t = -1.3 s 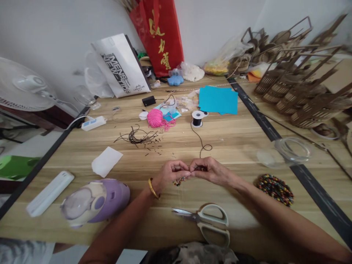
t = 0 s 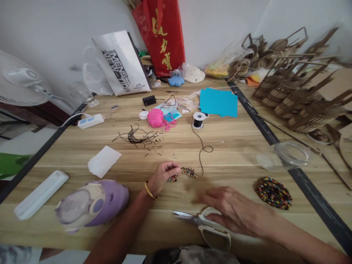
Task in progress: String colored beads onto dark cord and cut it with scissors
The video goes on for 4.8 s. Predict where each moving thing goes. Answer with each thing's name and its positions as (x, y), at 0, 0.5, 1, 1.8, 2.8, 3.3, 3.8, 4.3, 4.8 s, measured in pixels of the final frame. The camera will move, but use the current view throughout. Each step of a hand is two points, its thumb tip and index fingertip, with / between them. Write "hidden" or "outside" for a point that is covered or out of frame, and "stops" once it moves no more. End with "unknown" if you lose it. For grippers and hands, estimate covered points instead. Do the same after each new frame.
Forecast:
dark cord strung with colored beads: (181, 173) (181, 172) (180, 172) (175, 170) stops
white-handled scissors: (205, 223) (206, 222) (218, 213) hidden (194, 179) (194, 182) (193, 180) stops
left hand: (182, 169)/(180, 171) (179, 165)/(177, 167) (177, 163)/(175, 162) (176, 162)/(175, 161) (176, 164)/(175, 163) stops
right hand: (209, 213)/(203, 209) (223, 224)/(203, 218) (225, 221)/(210, 209) unknown

